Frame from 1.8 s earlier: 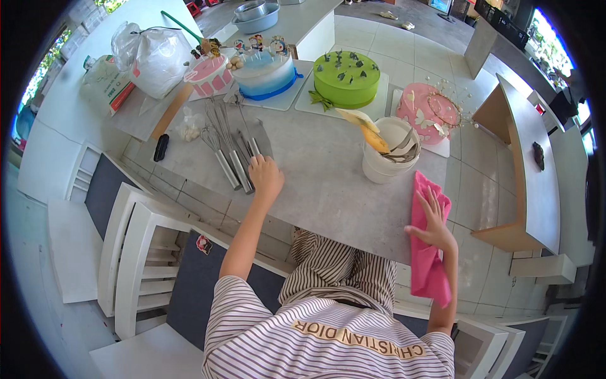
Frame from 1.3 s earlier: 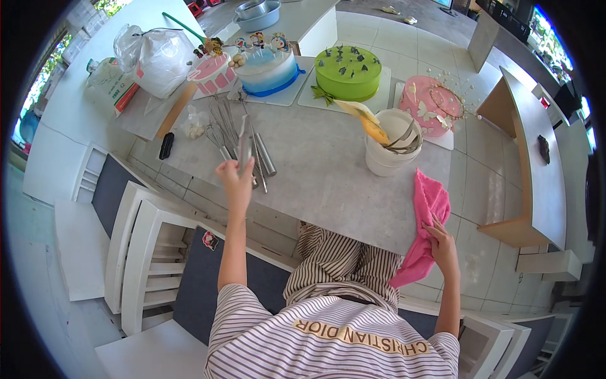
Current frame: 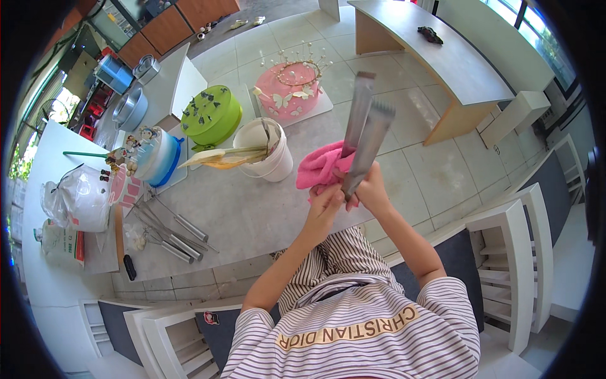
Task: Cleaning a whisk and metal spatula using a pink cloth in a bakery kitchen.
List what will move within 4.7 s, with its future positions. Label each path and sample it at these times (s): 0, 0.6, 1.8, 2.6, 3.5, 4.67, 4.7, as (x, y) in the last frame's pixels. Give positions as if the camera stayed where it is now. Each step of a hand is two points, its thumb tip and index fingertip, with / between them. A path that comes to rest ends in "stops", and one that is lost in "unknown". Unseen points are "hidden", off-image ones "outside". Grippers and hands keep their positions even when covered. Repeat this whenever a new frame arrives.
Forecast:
pink cloth: (322, 167) (374, 130) (351, 149) (362, 158) (373, 175) (367, 148) (370, 151)
metal tongs: (364, 137) (366, 176) (358, 168) (327, 145) (325, 190) (350, 166) (351, 166)
left hand: (340, 189)/(347, 195) (332, 219)/(326, 238) (329, 202)/(331, 226) (311, 197)/(316, 209) (299, 231)/(295, 235) (317, 209)/(323, 228) (316, 209)/(321, 229)
right hand: (342, 180)/(334, 169) (391, 117)/(390, 114) (363, 139)/(357, 138) (375, 154)/(368, 145) (375, 165)/(371, 148) (396, 139)/(375, 130) (397, 139)/(375, 130)

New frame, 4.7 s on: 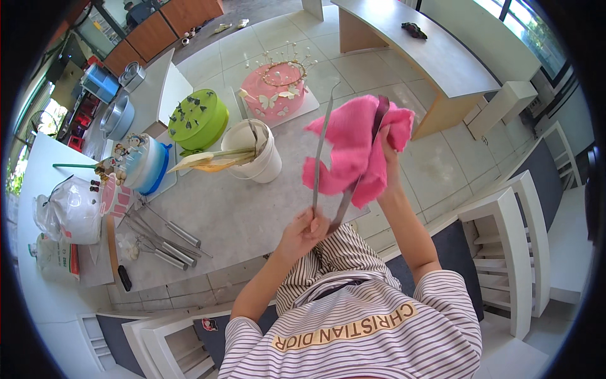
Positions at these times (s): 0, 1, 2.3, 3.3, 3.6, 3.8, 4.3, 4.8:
pink cloth: (358, 147) (359, 230) (374, 186) (340, 155) (363, 144) (355, 158) (333, 161) (356, 146)
metal tongs: (339, 163) (319, 226) (324, 192) (328, 139) (346, 143) (337, 127) (310, 118) (337, 152)
left hand: (306, 208)/(312, 228) (306, 238)/(285, 228) (293, 173)/(287, 179) (331, 180)/(328, 182) (322, 198)/(320, 190) (325, 194)/(325, 192) (308, 182)/(313, 171) (327, 215)/(331, 208)
right hand: (384, 134)/(362, 126) (373, 237)/(348, 214) (375, 194)/(361, 174) (340, 151)/(330, 146) (373, 125)/(362, 119) (373, 141)/(347, 139) (344, 177)/(329, 155) (365, 142)/(366, 117)

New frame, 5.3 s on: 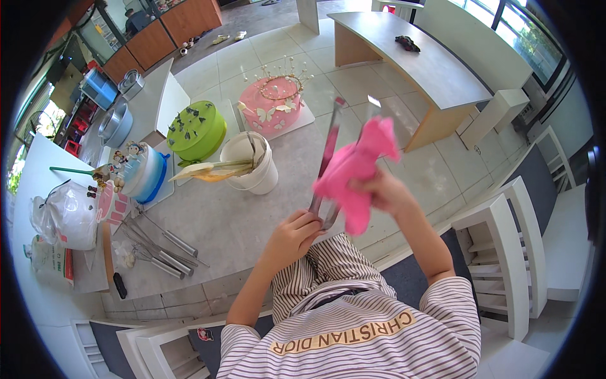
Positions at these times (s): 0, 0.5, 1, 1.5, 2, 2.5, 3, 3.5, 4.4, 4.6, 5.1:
pink cloth: (358, 173) (380, 179) (408, 139) (338, 191) (375, 157) (387, 139) (347, 130) (334, 171) (339, 187) (348, 179) (330, 166)
metal tongs: (341, 159) (343, 184) (343, 192) (329, 132) (336, 166) (329, 179) (344, 171) (327, 192) (330, 178) (342, 196) (313, 179)
left hand: (319, 235)/(319, 227) (315, 249)/(312, 241) (295, 251)/(295, 247) (316, 215)/(318, 206) (311, 229)/(309, 222) (298, 240)/(297, 234) (315, 243)/(314, 236) (278, 175)/(283, 172) (325, 156)/(326, 152) (332, 184)/(338, 175) (331, 197)/(331, 195)
right hand: (351, 183)/(345, 163) (369, 181)/(369, 159) (418, 127)/(407, 124) (333, 197)/(339, 171) (367, 149)/(363, 136) (381, 129)/(374, 120) (374, 123)/(357, 118) (324, 189)/(318, 169) (328, 193)/(325, 174) (329, 185)/(325, 173) (322, 184)/(315, 186)

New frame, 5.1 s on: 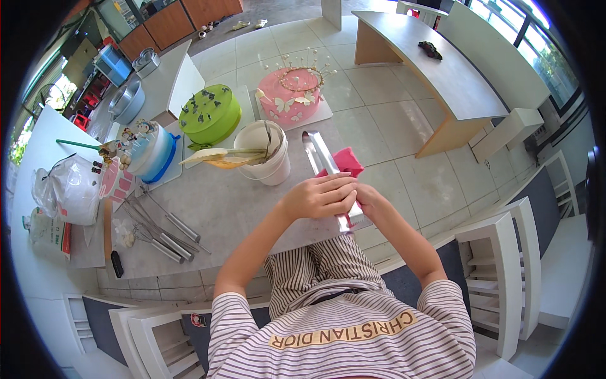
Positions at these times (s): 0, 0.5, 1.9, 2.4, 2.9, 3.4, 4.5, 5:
pink cloth: (346, 164) (377, 225) (366, 215) (362, 218) (360, 217) (362, 200) (349, 201) (339, 207)
metal tongs: (327, 175) (350, 157) (256, 115) (250, 134) (254, 140) (248, 137) stops
thin twisted metal skewer: (187, 238) (187, 238) (187, 238) (187, 238) (187, 238) (187, 238) (184, 227) (158, 217)
steel-handled thin wire utensil: (179, 224) (179, 224) (179, 224) (179, 224) (179, 224) (182, 228) (187, 204) (187, 204)
left hand: (346, 196)/(347, 194) (367, 184)/(371, 185) (234, 92)/(238, 91) (229, 108)/(226, 103) (247, 124)/(248, 117) (174, 211)/(174, 216) (211, 237)/(199, 239) (187, 245)/(193, 243)
right hand: (336, 181)/(328, 182) (373, 220)/(363, 206) (358, 216)/(360, 202) (355, 218)/(355, 207) (352, 218)/(354, 205) (355, 207)/(363, 192) (342, 218)/(355, 201) (342, 219)/(348, 205)

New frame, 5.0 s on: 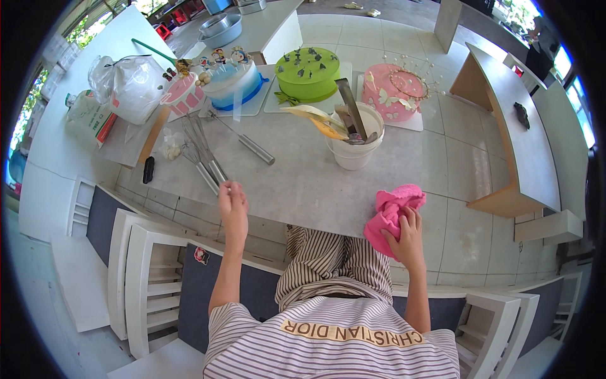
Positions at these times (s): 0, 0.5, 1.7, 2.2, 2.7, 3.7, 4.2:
pink cloth: (393, 216) (426, 184) (411, 196) (481, 187) (408, 190) (426, 199) (399, 209)
thin twisted metal skewer: (236, 142) hidden (494, 175) (436, 213) (477, 176) (186, 87) (319, 76)
left hand: (236, 183)/(242, 185) (408, 204)/(409, 199) (404, 192)/(414, 189) (366, 225)/(360, 223) (407, 202)/(411, 190) (228, 110)/(237, 108) (334, 112)/(337, 108)
right hand: (391, 228)/(402, 218) (428, 195)/(422, 179) (430, 192)/(421, 185) (502, 195)/(498, 182) (422, 191)/(416, 184) (450, 185)/(444, 181) (411, 203)/(411, 200)

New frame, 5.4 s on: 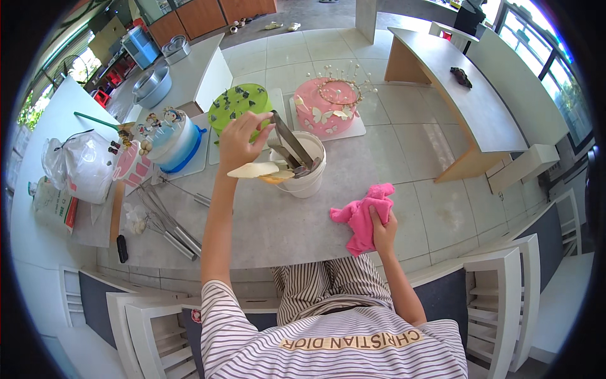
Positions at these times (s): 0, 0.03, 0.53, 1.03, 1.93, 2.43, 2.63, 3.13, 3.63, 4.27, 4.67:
pink cloth: (364, 216) (364, 216) (367, 218) (361, 218) (359, 216) (358, 216) (358, 219) (365, 217) (367, 217) (360, 221) (377, 190)
thin twisted metal skewer: hidden hidden hidden hidden hidden hidden hidden (190, 222) (199, 220) (313, 183) (419, 151)
left hand: (273, 127)/(272, 116) (269, 127)/(268, 118) (258, 143)/(250, 131) (196, 237)/(192, 235) (195, 237)/(182, 234) (209, 241)/(191, 242) (215, 249)/(196, 250) (212, 243)/(199, 240) (205, 241)/(208, 248) (267, 225)/(278, 238) (372, 202)/(369, 207)
right hand: (374, 208)/(373, 205) (374, 207)/(374, 205) (374, 208)/(375, 204) (371, 210)/(372, 206) (366, 213)/(367, 210) (365, 213)/(367, 208) (367, 215)/(368, 210) (374, 208)/(374, 202) (377, 207)/(382, 198) (384, 212)/(370, 203) (400, 167)/(386, 163)

